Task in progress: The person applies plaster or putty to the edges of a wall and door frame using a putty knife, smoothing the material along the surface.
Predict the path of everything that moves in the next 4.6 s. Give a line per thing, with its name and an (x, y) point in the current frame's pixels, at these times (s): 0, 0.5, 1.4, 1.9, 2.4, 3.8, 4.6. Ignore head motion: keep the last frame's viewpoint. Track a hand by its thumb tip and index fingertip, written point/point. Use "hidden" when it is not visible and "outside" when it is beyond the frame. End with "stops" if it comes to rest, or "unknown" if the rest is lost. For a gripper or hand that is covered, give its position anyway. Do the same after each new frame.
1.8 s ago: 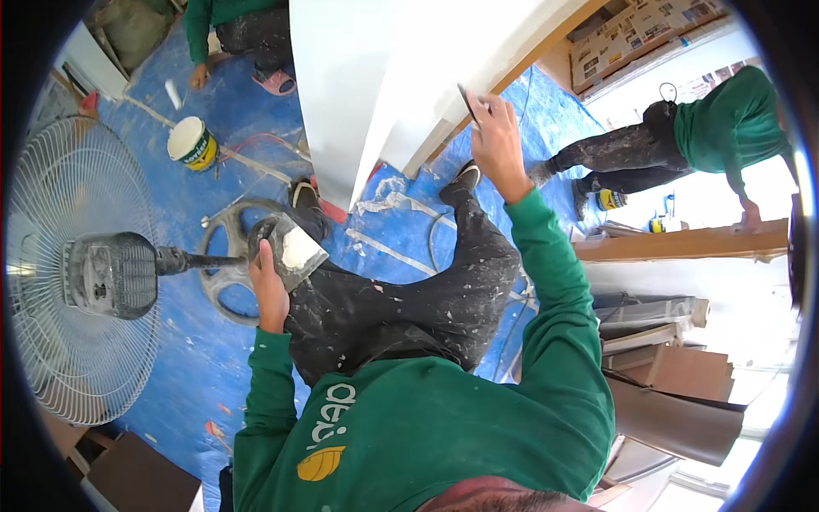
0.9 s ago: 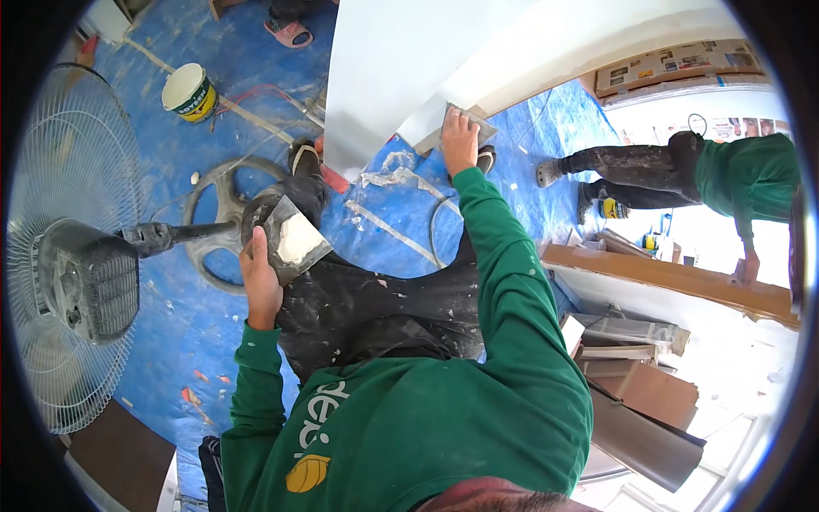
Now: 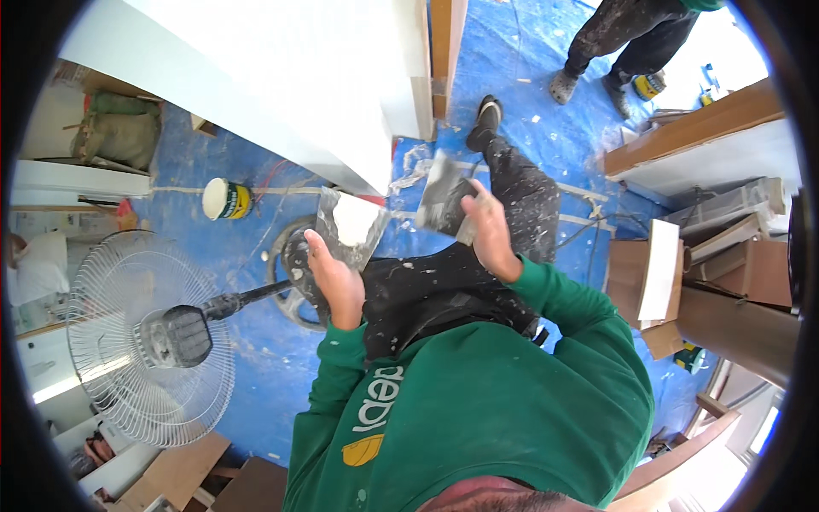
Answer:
metal scraper with a lump of putty: (351, 227) (394, 233) (381, 243) (350, 211) (302, 269) (298, 283) (297, 285)
wide metal scraper with pale grip: (448, 198) (434, 229) (438, 173) (407, 254) (421, 133) (382, 92) (403, 109)
left hand: (321, 236)/(328, 220) (381, 272)/(379, 224) (330, 228)/(359, 207) (357, 256)/(350, 216) (274, 267)/(290, 255) (272, 281)/(284, 269) (272, 282)/(285, 271)
right hand: (465, 202)/(453, 176) (453, 203)/(422, 206) (464, 190)/(433, 168) (424, 211)/(397, 215) (428, 133)/(430, 127) (388, 87)/(393, 88) (403, 110)/(407, 107)

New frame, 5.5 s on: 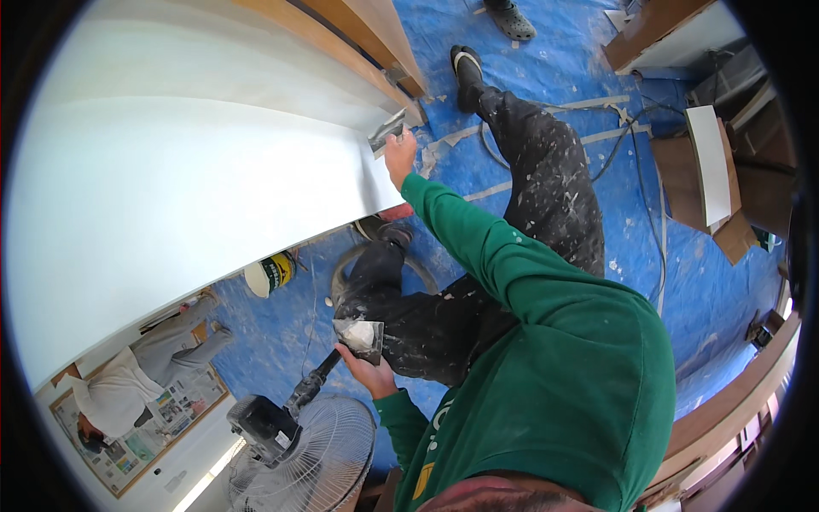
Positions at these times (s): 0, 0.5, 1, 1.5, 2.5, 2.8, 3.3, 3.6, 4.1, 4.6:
metal scraper with a lump of putty: (360, 339) (359, 344) (363, 351) (362, 326) (359, 320) (379, 285) (358, 343) (359, 356) (359, 362) (355, 350)
wide metal scraper with pale grip: (388, 133) (383, 119) (377, 128) (377, 159) (423, 328) (413, 250) (396, 138) (398, 142) (393, 135) (371, 119)
left hand: (335, 348)/(343, 329) (334, 350)/(344, 331) (338, 359)/(347, 342) (336, 336)/(344, 314) (376, 352)/(349, 324) (381, 301)/(371, 285) (339, 353)/(345, 336) (357, 360)/(347, 349) (342, 365)/(350, 349) (338, 356)/(346, 337)
right hand: (391, 135)/(393, 127) (376, 118)/(384, 115) (379, 126)/(382, 125) (392, 167)/(381, 146) (416, 281)/(396, 294) (414, 208)/(393, 220) (403, 135)/(398, 132) (404, 139)/(401, 136) (393, 135)/(392, 128) (370, 117)/(372, 111)

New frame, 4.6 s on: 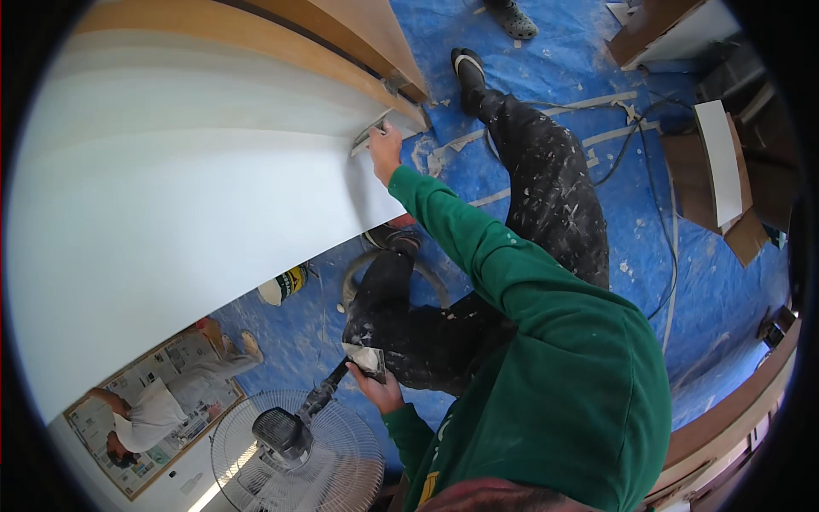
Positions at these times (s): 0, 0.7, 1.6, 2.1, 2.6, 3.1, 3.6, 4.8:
metal scraper with a lump of putty: (365, 361) (368, 366) (366, 364) (374, 328) (383, 318) (381, 358) (371, 361) (368, 339)
wide metal scraper with pale grip: (371, 131) (398, 150) (366, 135) (364, 238) (405, 213) (411, 150) (388, 140) (325, 228)
left hand: (348, 367)/(356, 349) (350, 370)/(355, 355) (348, 371)/(355, 353) (349, 333)/(359, 314) (347, 324)/(359, 300) (353, 366)/(362, 347) (350, 367)/(358, 350) (344, 350)/(350, 328)
right hand: (370, 129)/(372, 122) (402, 147)/(400, 141) (367, 129)/(364, 122) (394, 251)/(363, 238) (424, 225)/(398, 226) (415, 148)/(412, 142) (389, 138)/(388, 130) (355, 238)/(332, 224)

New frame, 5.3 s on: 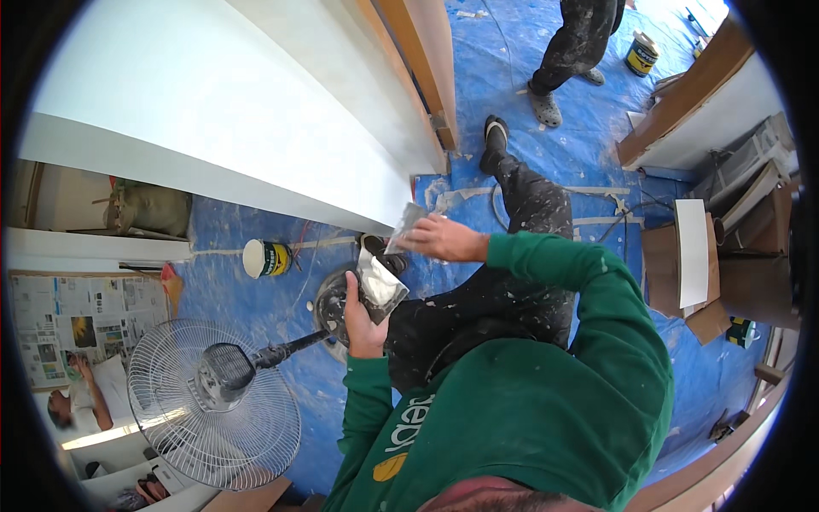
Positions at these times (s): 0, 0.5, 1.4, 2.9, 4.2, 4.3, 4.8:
metal scraper with a lump of putty: (379, 285) (346, 328) (340, 330) (371, 257) (347, 337) (345, 334) (346, 325)
wide metal scraper with pale grip: (407, 228) (442, 182) (406, 149) (420, 279) (421, 180) (423, 178) (413, 160)
left hand: (347, 275)/(368, 262) (317, 325)/(330, 313) (314, 329)/(327, 315) (380, 281)/(370, 255) (321, 328)/(334, 319) (320, 324)/(333, 316) (322, 319)/(334, 308)
right hand: (424, 251)/(399, 240) (444, 182)/(447, 182) (407, 147)/(410, 144) (420, 231)/(402, 247) (427, 179)/(426, 174) (428, 176)/(428, 171) (417, 157)/(419, 152)

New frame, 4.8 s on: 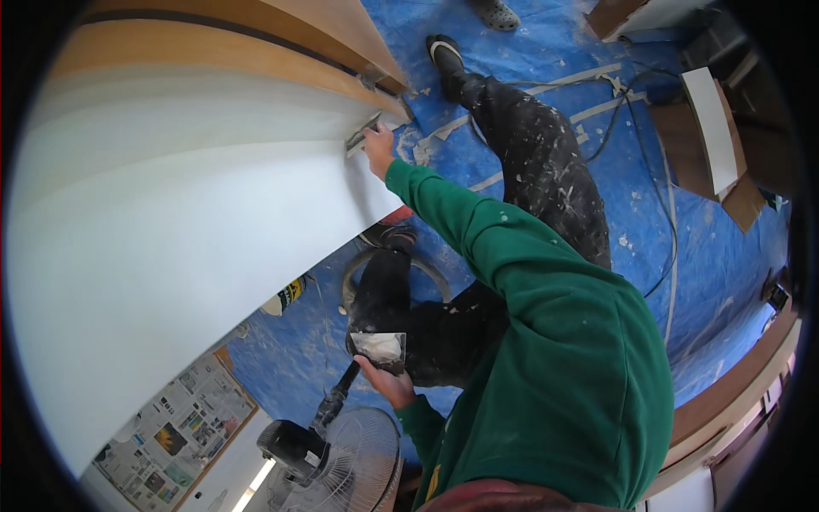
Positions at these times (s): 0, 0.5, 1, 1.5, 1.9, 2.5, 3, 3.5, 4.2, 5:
metal scraper with a lump of putty: (380, 349) (377, 344) (382, 343) (384, 313) (408, 270) (414, 298) (405, 298) (415, 282) (412, 271) (413, 263)
wide metal scraper with pale grip: (362, 133) (304, 134) (386, 151) (433, 141) (454, 178) (430, 259) (429, 131) (461, 142) (460, 270) (467, 249)
left hand: (355, 359)/(361, 337) (353, 355)/(358, 332) (355, 353)/(360, 331) (350, 330)/(360, 303) (370, 276)/(386, 250) (370, 307)/(383, 279) (373, 321)/(380, 290) (376, 306)/(383, 275) (365, 292)/(374, 255) (365, 289)/(375, 250)
right hand: (364, 128)/(364, 121) (305, 123)/(302, 115) (392, 148)/(390, 138) (450, 137)/(442, 129) (472, 178)/(457, 159) (460, 258)/(420, 271) (424, 124)/(407, 109) (491, 115)/(466, 117) (510, 293)/(487, 248) (536, 275)/(510, 214)

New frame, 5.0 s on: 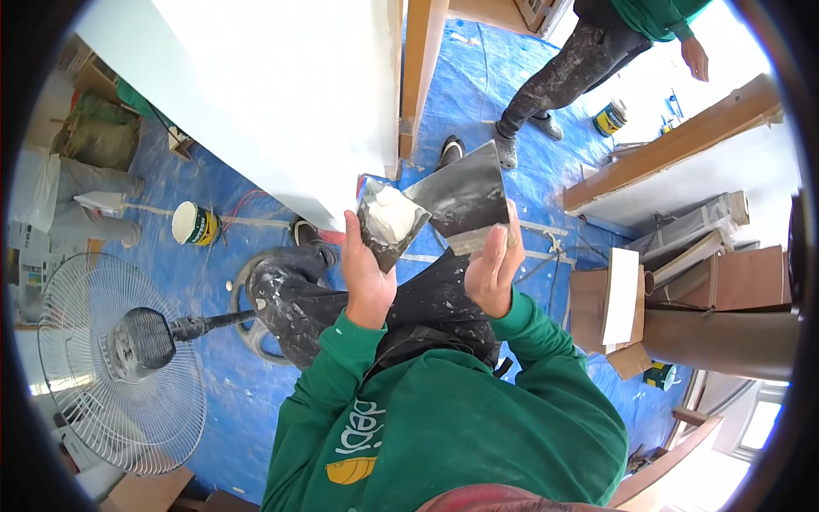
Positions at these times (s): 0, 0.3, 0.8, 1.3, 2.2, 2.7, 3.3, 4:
metal scraper with a lump of putty: (389, 221) (385, 221) (370, 206) (341, 232) (320, 210) (411, 248) (387, 224) (353, 227)
wide metal scraper with pale grip: (463, 198) (427, 239) (441, 245) (425, 179) (426, 218) (464, 197) (416, 262) (462, 234)
left hand: (346, 213)/(368, 198) (339, 210)/(362, 193) (324, 192)/(356, 174) (354, 220)/(356, 245) (275, 224)/(305, 209) (390, 237)/(376, 264) (368, 214)/(408, 208) (314, 231)/(330, 223)
right hand: (496, 227)/(493, 195) (437, 246)/(425, 220) (436, 242)/(446, 267) (457, 177)/(433, 177) (454, 215)/(442, 202) (480, 199)/(474, 183) (450, 300)/(410, 296) (486, 208)/(464, 200)

